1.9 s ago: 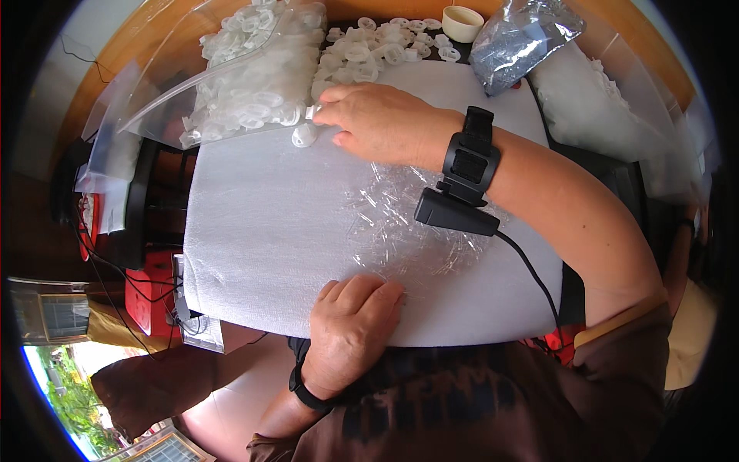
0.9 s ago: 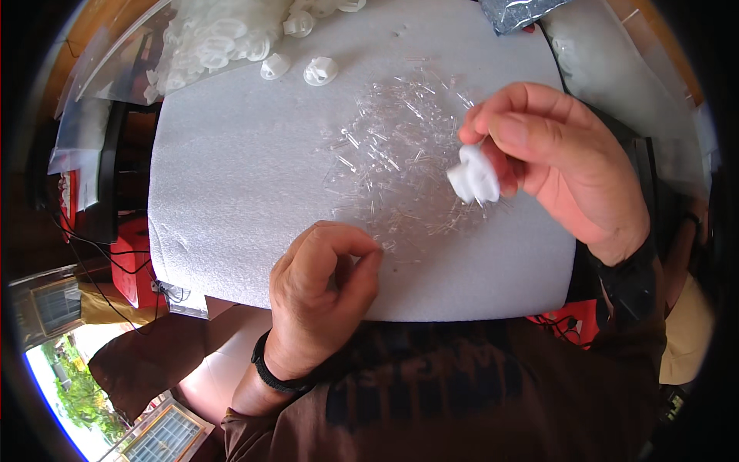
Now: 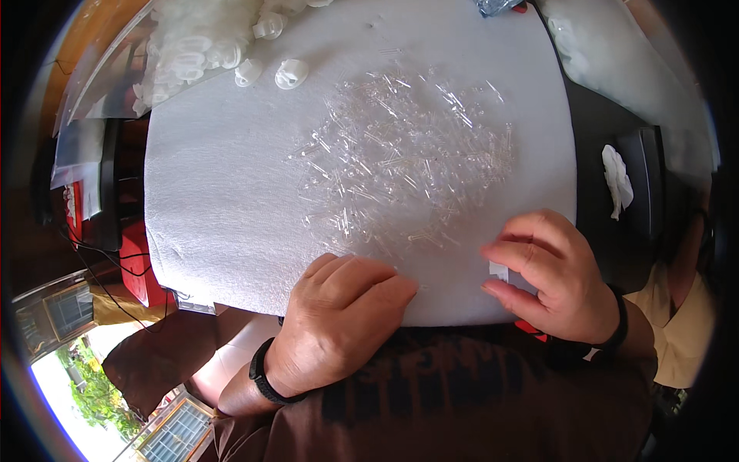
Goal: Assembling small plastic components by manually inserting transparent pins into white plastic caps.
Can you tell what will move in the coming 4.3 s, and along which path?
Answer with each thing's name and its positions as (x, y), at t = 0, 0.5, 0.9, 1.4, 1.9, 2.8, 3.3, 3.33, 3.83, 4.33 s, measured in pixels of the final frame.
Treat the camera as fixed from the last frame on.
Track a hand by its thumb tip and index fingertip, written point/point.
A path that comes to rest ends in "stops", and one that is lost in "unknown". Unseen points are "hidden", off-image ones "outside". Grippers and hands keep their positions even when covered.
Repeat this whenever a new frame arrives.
white plastic cap: (500, 269) (549, 249) (492, 254) (496, 262) (490, 228) (474, 259) (485, 264) (485, 265) (485, 240) (466, 258)
transparent pin: hidden hidden hidden (414, 297) (440, 277) (454, 262) (440, 262) (440, 263) (466, 286) (449, 275)
left hand: (392, 295)/(408, 282) (402, 326)/(432, 294) (403, 316)/(422, 284) (408, 312)/(399, 285) (412, 297)/(413, 272) (431, 274)/(441, 252) (405, 273)/(414, 252) (409, 275)/(416, 255) (438, 293)/(439, 274) (430, 283)/(437, 263)
right hand: (497, 282)/(492, 254) (524, 271)/(526, 244) (519, 236)/(444, 202) (508, 238)/(470, 212) (498, 250)/(458, 206) (501, 242)/(437, 235) (510, 231)/(457, 217) (510, 233)/(459, 219) (512, 222)/(493, 183) (497, 235)/(475, 217)

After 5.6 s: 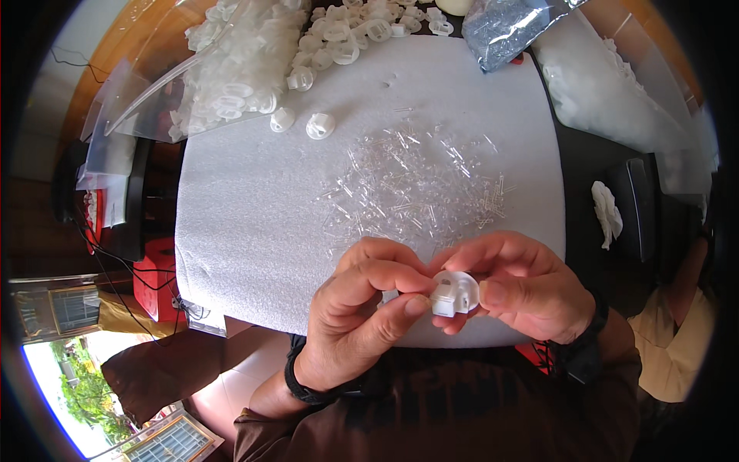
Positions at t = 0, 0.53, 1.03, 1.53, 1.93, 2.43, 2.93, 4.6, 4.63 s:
white plastic cap: (454, 293) (459, 299) (463, 302) (466, 297) (464, 295) (464, 292) (461, 295) (637, 69) (637, 69)
transparent pin: (435, 297) (437, 304) (447, 309) (449, 306) (449, 306) (452, 306) (458, 306) hidden hidden
left hand: (424, 309)/(426, 286) (418, 318)/(419, 297) (420, 323)/(419, 317) (425, 319)/(423, 317) (423, 317)/(423, 317) (422, 322)/(425, 319) (434, 322)/(439, 314) (354, 293)/(345, 281) (355, 294)/(347, 281)
right hand: (487, 285)/(444, 257) (495, 293)/(459, 269) (498, 309)/(466, 271) (497, 320)/(479, 275) (495, 325)/(480, 279) (490, 328)/(484, 285) (468, 325)/(467, 304) (671, 94)/(668, 67) (646, 87)/(643, 47)

